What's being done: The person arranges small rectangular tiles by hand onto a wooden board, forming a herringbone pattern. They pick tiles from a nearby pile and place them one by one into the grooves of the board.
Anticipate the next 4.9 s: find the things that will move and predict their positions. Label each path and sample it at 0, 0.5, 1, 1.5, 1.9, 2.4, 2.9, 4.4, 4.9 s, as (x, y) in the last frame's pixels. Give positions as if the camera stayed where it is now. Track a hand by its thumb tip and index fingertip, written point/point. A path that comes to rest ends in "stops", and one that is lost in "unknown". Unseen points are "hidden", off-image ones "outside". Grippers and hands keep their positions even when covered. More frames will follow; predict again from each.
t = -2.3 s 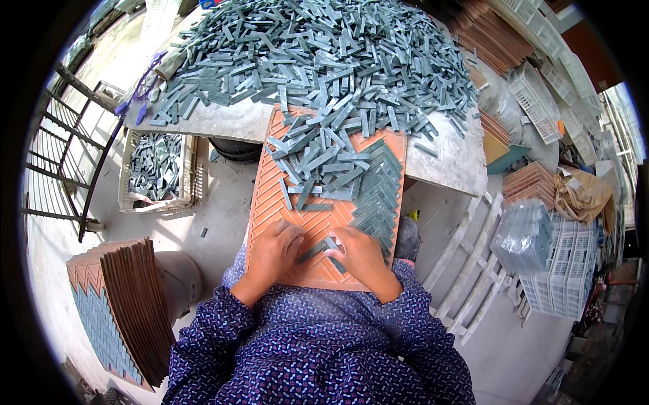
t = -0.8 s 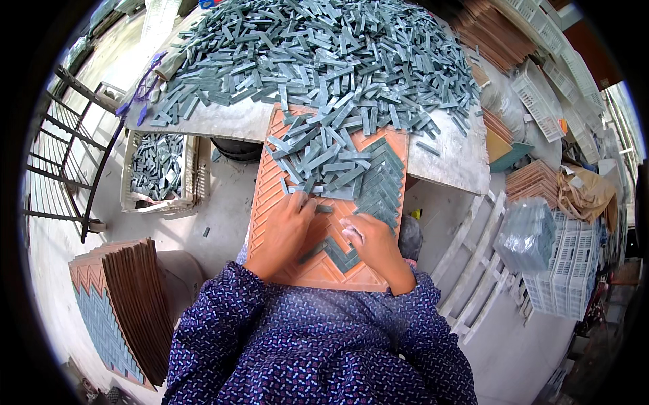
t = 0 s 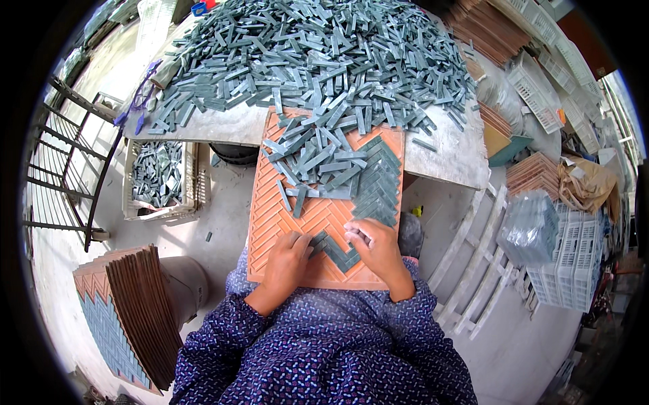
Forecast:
gray-green rectangular tile: (300, 201) (297, 200) (305, 222) (310, 231) (314, 232) (316, 231) (316, 231) hidden hidden
gray-green rectangular tile: (336, 193) (333, 194) (330, 191) (329, 228) (333, 231) (336, 235) (336, 235) hidden hidden
gray-green rectangular tile: (303, 192) (303, 192) (303, 192) (303, 192) (303, 192) (303, 192) (303, 194) (307, 210) (306, 208)
gray-green rectangular tile: (284, 195) (284, 195) (284, 195) (284, 195) (284, 195) (282, 194) (279, 190) (309, 225) (315, 226)
gray-green rectangular tile: hidden hidden hidden (337, 188) (337, 188) (336, 185) (339, 189) (336, 223) hidden
left hand: (307, 250)/(310, 238) (309, 221)/(298, 205) (307, 233)/(301, 222) (300, 247)/(304, 233) (304, 247)/(309, 233) (295, 219)/(296, 209) (294, 211)/(289, 197) (302, 238)/(304, 224) (303, 225)/(306, 215)
right hand: (350, 235)/(350, 224) (336, 201)/(341, 191) (337, 197)/(340, 192) (335, 230)/(327, 218) (338, 232)/(331, 215) (340, 192)/(343, 186) (341, 196)/(347, 188) (341, 226)/(332, 213) (324, 212)/(322, 196)

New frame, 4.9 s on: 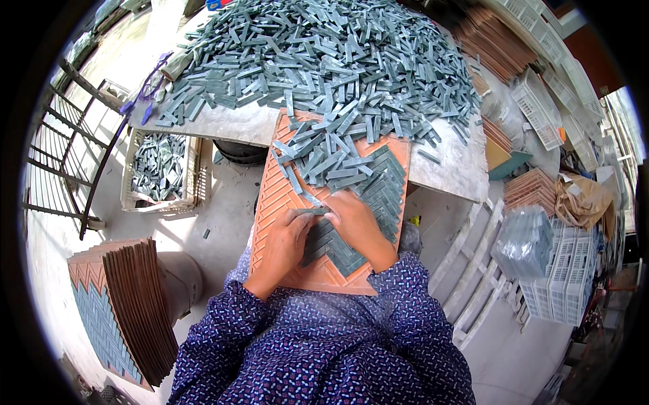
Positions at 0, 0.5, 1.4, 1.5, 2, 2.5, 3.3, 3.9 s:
gray-green rectangular tile: (310, 212) (318, 210) (324, 222) (324, 222) hidden hidden hidden hidden
gray-green rectangular tile: (312, 199) (312, 199) (315, 201) (314, 202) (320, 210) stops
gray-green rectangular tile: hidden hidden hidden hidden (351, 195) (341, 208) stops
left hand: (306, 228)/(310, 219) (302, 221)/(302, 217) (301, 205)/(312, 192) (303, 208)/(310, 194) (312, 218)/(312, 210) (312, 225)/(315, 212) (315, 216)/(318, 209) (305, 215)/(306, 210)
right hand: (328, 216)/(327, 201) (343, 217)/(343, 205) (343, 221)/(341, 209) (345, 222)/(341, 209) (349, 205)/(354, 191) (341, 217)/(348, 207) (350, 206)/(348, 195) (351, 191)/(353, 183)

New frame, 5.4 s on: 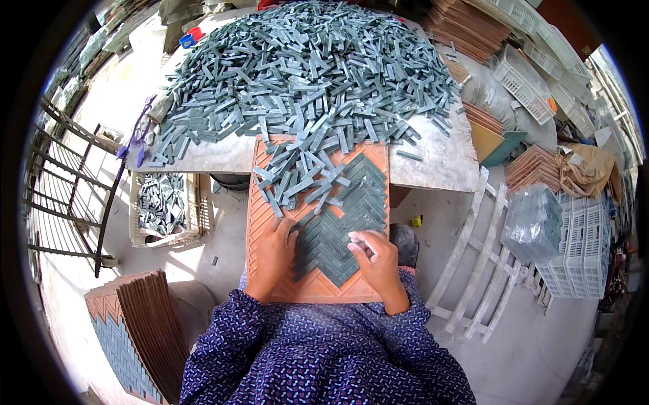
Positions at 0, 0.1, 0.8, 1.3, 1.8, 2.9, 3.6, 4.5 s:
gray-green rectangular tile: (334, 202) (334, 202) (313, 195) (314, 254) (289, 265) (290, 261) (286, 271) (288, 275)
gray-green rectangular tile: (274, 204) (274, 204) (274, 204) (274, 204) (274, 204) (274, 204) (274, 204) (275, 184)
left hand: (294, 234)/(291, 224) (294, 234)/(292, 223) (286, 237)/(286, 232) (285, 239)/(285, 235) (287, 279)/(284, 261) (290, 280)/(280, 275) (269, 271)/(276, 260) (292, 200)/(285, 190)
right hand: (350, 246)/(353, 235) (351, 247)/(354, 235) (323, 207)/(318, 198) (316, 240)/(318, 232) (331, 236)/(335, 228) (317, 241)/(317, 234) (306, 261)/(306, 254) (313, 206)/(312, 194)

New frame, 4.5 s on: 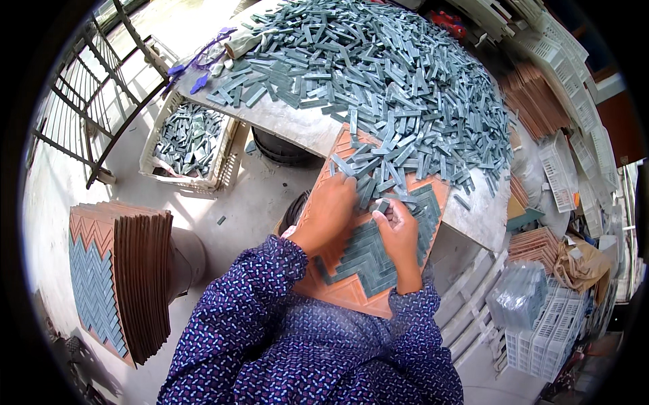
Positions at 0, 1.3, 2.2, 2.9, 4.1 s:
gray-green rectangular tile: (346, 177) (310, 255) stops
gray-green rectangular tile: (381, 209) (322, 252) (329, 264) stops
gray-green rectangular tile: hidden (339, 200) (338, 208) (318, 249) (302, 245)
left hand: (352, 198)/(350, 186) (295, 267)/(297, 258) (316, 222)/(317, 215) (303, 247)/(309, 235) (284, 256)/(290, 244)
right hand: (374, 213)/(377, 202) (326, 252)/(324, 242) (333, 225)/(343, 213) (328, 263)/(332, 259) (356, 257)/(362, 250)

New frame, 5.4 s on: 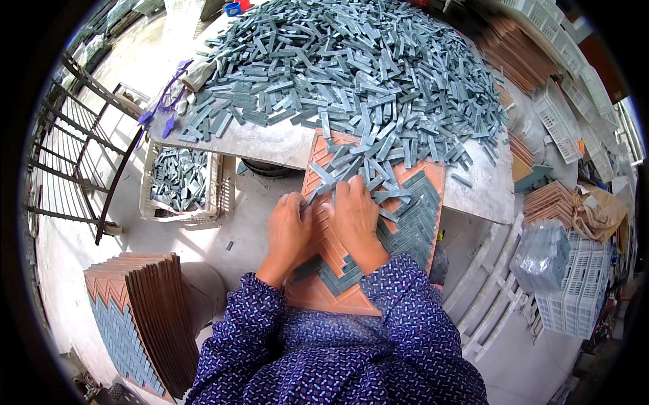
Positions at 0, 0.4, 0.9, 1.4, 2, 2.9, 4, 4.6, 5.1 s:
gray-green rectangular tile: (310, 197) (307, 254) (308, 254) (310, 252) (314, 251) (305, 251) hidden hidden hidden
gray-green rectangular tile: hidden (332, 239) (327, 255) (327, 257) (326, 257) (324, 260) hidden hidden hidden
gray-green rectangular tile: hidden (335, 224) (335, 224) (335, 224) (335, 224) (304, 245) (309, 242) hidden hidden
gray-green rectangular tile: hidden (345, 214) (345, 214) (345, 214) (345, 214) (345, 214) (345, 214) (342, 213) (305, 227)
gray-green rectangular tile: hidden hidden hidden (349, 204) (349, 204) (349, 204) (349, 204) (349, 204) (336, 227)
left hand: (308, 211)/(300, 207) (291, 262)/(293, 254) (296, 259)/(299, 253) (299, 263)/(303, 251) (306, 253)/(306, 244) (290, 255)/(290, 245) (294, 260)/(292, 251) (348, 227)/(333, 213) (291, 240)/(287, 233)
right hand: (330, 203)/(341, 195) (336, 250)/(342, 240) (333, 270)/(336, 256) (331, 262)/(325, 247) (327, 260)/(329, 254) (366, 282)/(371, 272) (334, 262)/(336, 248) (347, 247)/(353, 239) (337, 238)/(346, 233)

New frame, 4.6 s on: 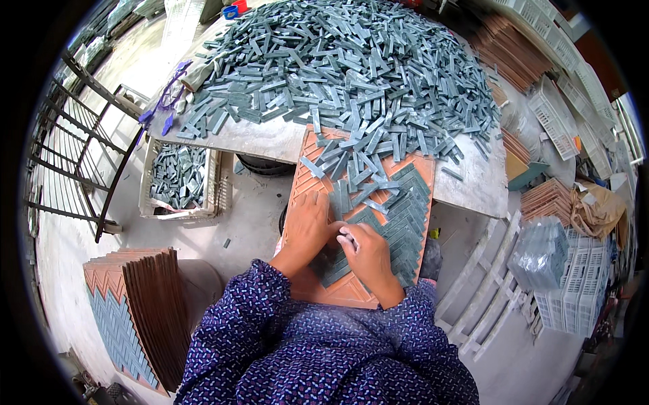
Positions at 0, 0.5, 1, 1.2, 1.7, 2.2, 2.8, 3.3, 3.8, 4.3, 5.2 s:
gray-green rectangular tile: (334, 206) (297, 219) (302, 224) (303, 224) (305, 222) (305, 222) hidden hidden hidden hidden hidden
gray-green rectangular tile: (338, 197) (328, 219) (323, 228) (323, 231) (324, 231) hidden hidden hidden hidden hidden hidden
gray-green rectangular tile: (345, 195) (345, 195) (345, 195) (345, 195) (346, 194) (325, 218) (330, 224) hidden hidden hidden hidden
gray-green rectangular tile: hidden (339, 196) (339, 196) (339, 196) (339, 196) (339, 196) (342, 192) (324, 202) (296, 212) (302, 216) (305, 214)
left hand: (341, 221)/(325, 206) (285, 232)/(280, 225) (288, 237)/(289, 228) (291, 236)/(293, 228) (294, 229)/(298, 222) (286, 237)/(288, 232) (315, 222)/(313, 209) (304, 223)/(298, 209) (298, 216)/(298, 206) (291, 224)/(295, 216) (303, 173)/(308, 160)
right hand: (339, 239)/(344, 231) (329, 231)/(338, 226) (325, 237)/(326, 223) (325, 238)/(325, 229) (341, 210)/(351, 200) (329, 233)/(332, 224) (346, 207)/(351, 198) (330, 218)/(336, 207) (326, 241)/(328, 225) (348, 260)/(350, 247) (351, 250)/(353, 240)

